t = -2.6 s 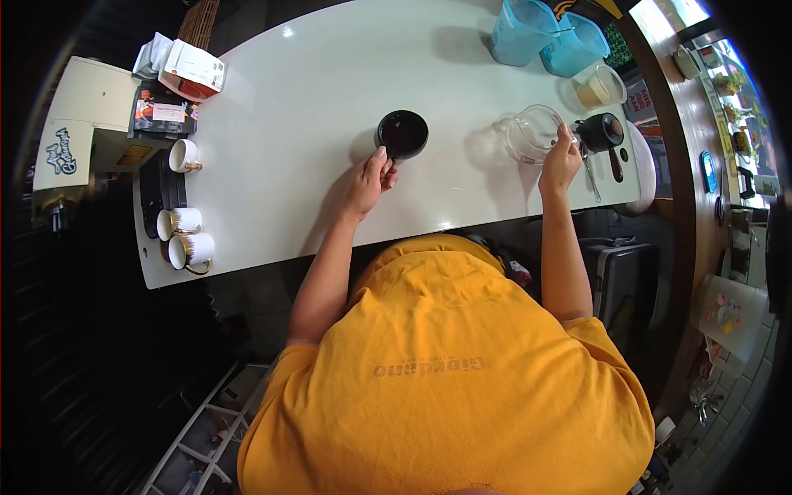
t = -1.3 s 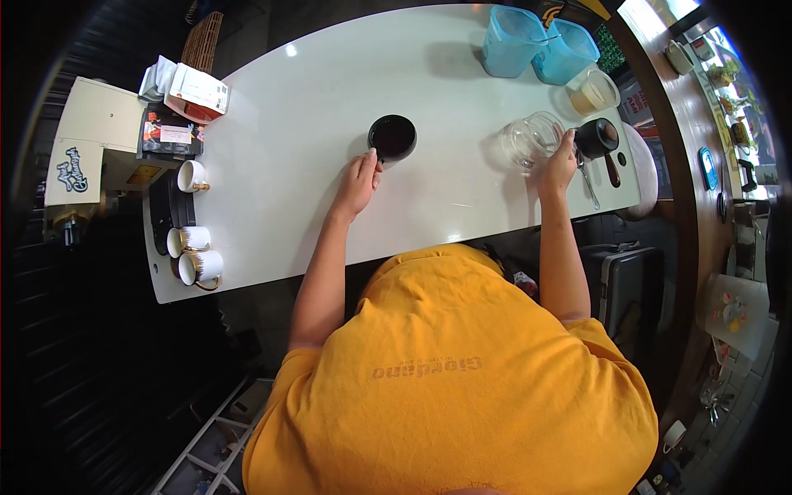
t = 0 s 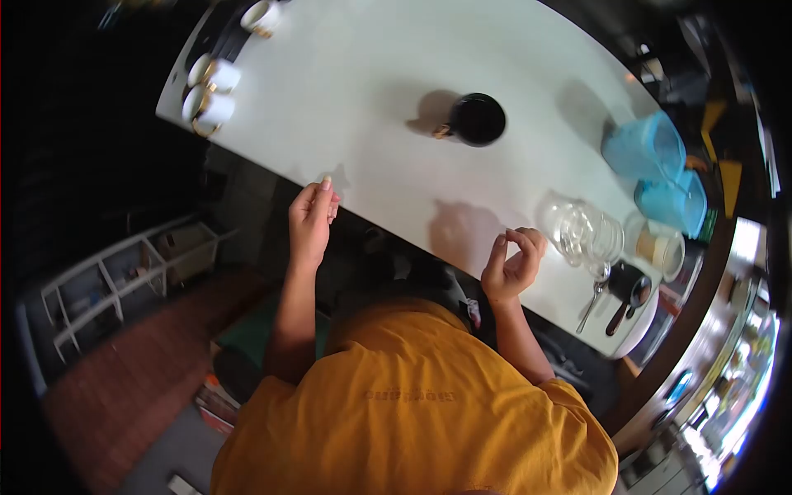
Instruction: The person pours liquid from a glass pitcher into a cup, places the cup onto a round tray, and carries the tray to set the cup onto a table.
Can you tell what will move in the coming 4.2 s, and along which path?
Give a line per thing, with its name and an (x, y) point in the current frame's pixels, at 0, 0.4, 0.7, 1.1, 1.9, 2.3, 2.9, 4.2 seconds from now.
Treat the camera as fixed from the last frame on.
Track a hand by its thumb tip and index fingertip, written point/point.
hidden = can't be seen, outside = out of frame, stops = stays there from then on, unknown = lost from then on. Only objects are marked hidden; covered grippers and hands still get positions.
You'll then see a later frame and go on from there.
round dark brown tray: (238, 375) (238, 375) (238, 375) (238, 375) (237, 383) (203, 380) (215, 337) (301, 173)
left hand: (325, 180)/(330, 204) (229, 298)/(243, 313) (224, 382)/(237, 389) (246, 442)/(253, 440) (274, 455)/(272, 451) (237, 443)/(237, 434) (204, 364)/(214, 345) (234, 172)/(253, 165)
right hand: (502, 236)/(512, 231) (355, 234)/(350, 232) (233, 313)/(226, 310) (214, 366)/(210, 359) (223, 358)/(221, 347) (187, 344)/(187, 340) (254, 324)/(250, 299) (409, 197)/(417, 182)

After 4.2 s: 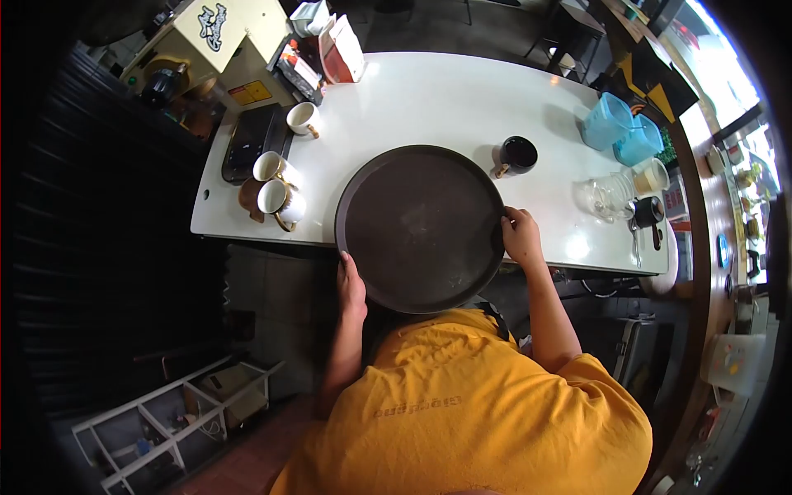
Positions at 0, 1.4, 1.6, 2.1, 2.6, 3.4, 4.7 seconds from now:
black cup with golden handle: (517, 155) (517, 154) (517, 153) (502, 153) (448, 185) (439, 184) (331, 300)
round dark brown tray: (421, 229) (424, 225) (424, 224) (432, 213) (440, 205) (442, 203) (333, 321)
left hand: (343, 251)/(347, 250) (361, 276)/(366, 278) (363, 276)/(366, 276) (370, 258)/(370, 255) (374, 243)/(367, 237) (372, 242)/(367, 238) (292, 369)/(281, 369)
right hand: (506, 218)/(505, 208) (504, 158)/(494, 164) (508, 159)/(496, 166) (497, 173)/(487, 184) (450, 207)/(444, 220) (493, 163)/(497, 155) (410, 239)/(404, 229)

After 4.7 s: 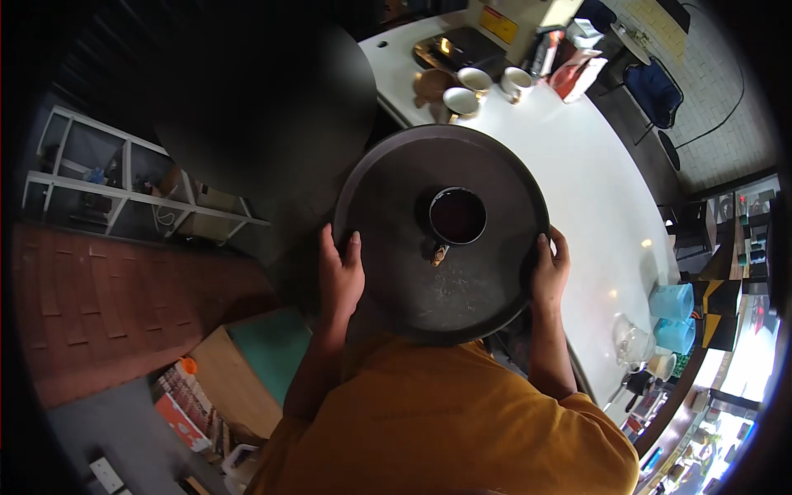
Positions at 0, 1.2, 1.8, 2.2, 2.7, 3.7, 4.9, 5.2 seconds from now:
black cup with golden handle: (457, 217) (218, 40) outside outside outside outside outside (607, 7)
round dark brown tray: (441, 233) (226, 47) outside outside outside outside outside (602, 7)
left hand: (354, 235)/(332, 225) (183, 81)/(178, 85) outside outside outside outside outside outside
right hand: (545, 237)/(543, 227) (277, 11)/(283, 13) outside outside outside outside (594, 4)/(596, 9) (618, 10)/(627, 14)

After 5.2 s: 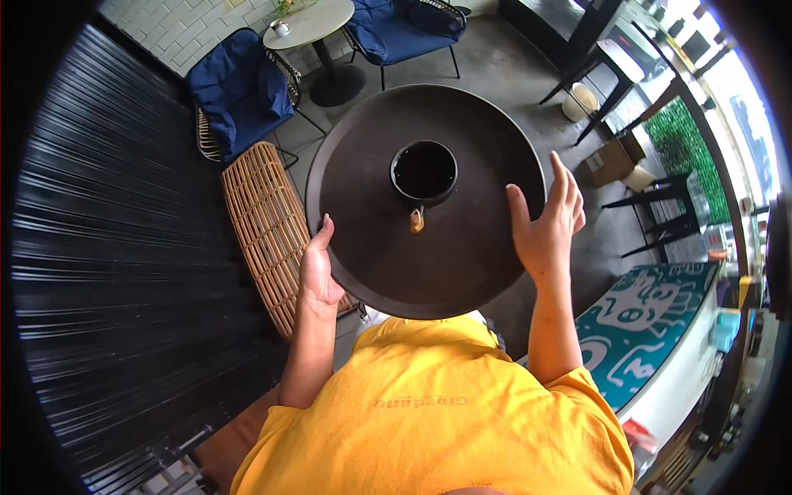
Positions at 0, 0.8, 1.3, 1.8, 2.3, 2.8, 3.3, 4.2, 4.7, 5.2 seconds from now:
black cup with golden handle: (423, 172) outside outside outside (305, 10) (307, 10) (309, 10) outside outside hidden
round dark brown tray: (426, 202) (319, 36) (290, 29) (267, 31) (261, 36) (260, 38) (258, 25) outside (390, 44) (416, 357)
left hand: (328, 217)/(353, 210) (274, 56)/(289, 53) (259, 42)/(268, 41) (245, 32)/(249, 41) (237, 35)/(240, 47) (238, 36)/(240, 49) (234, 23)/(236, 35) outside (375, 7)/(385, 19) (454, 265)/(474, 285)
right hand: (514, 192)/(544, 165) (318, 23)/(315, 36) outside/(314, 0) (315, 9)/(316, 18) (313, 23)/(313, 30) (315, 23)/(315, 30) (315, 22)/(322, 27) outside (394, 96)/(400, 100) (341, 411)/(358, 403)

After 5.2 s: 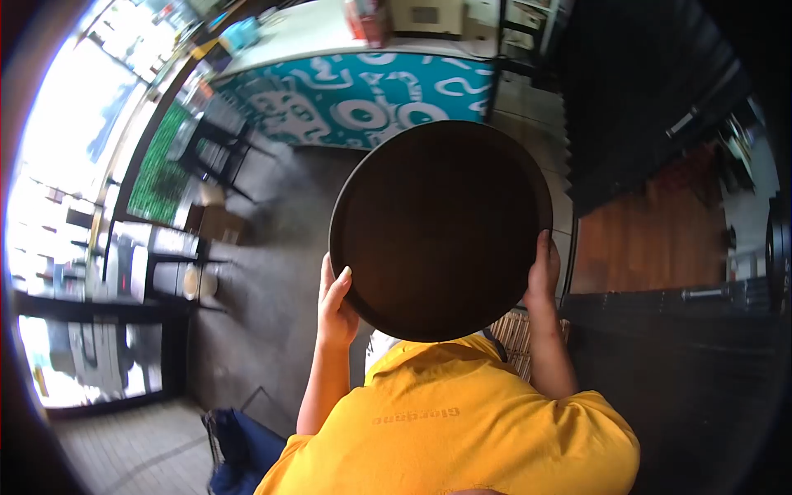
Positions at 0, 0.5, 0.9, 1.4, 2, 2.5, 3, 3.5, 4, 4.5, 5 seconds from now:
round dark brown tray: (441, 230) (535, 110) (573, 75) (607, 43) (598, 18) (587, 1) outside outside outside outside outside
left hand: (344, 272)/(348, 246) (478, 74)/(474, 68) (529, 37)/(525, 37) (556, 13)/(558, 20) outside/(547, 0) outside outside outside outside outside outside
right hand: (546, 232)/(530, 228) (604, 174)/(595, 176) (620, 130)/(619, 136) (649, 81)/(646, 82) (636, 43)/(633, 42) (624, 26)/(624, 25) (609, 1)/(617, 2) outside outside outside outside

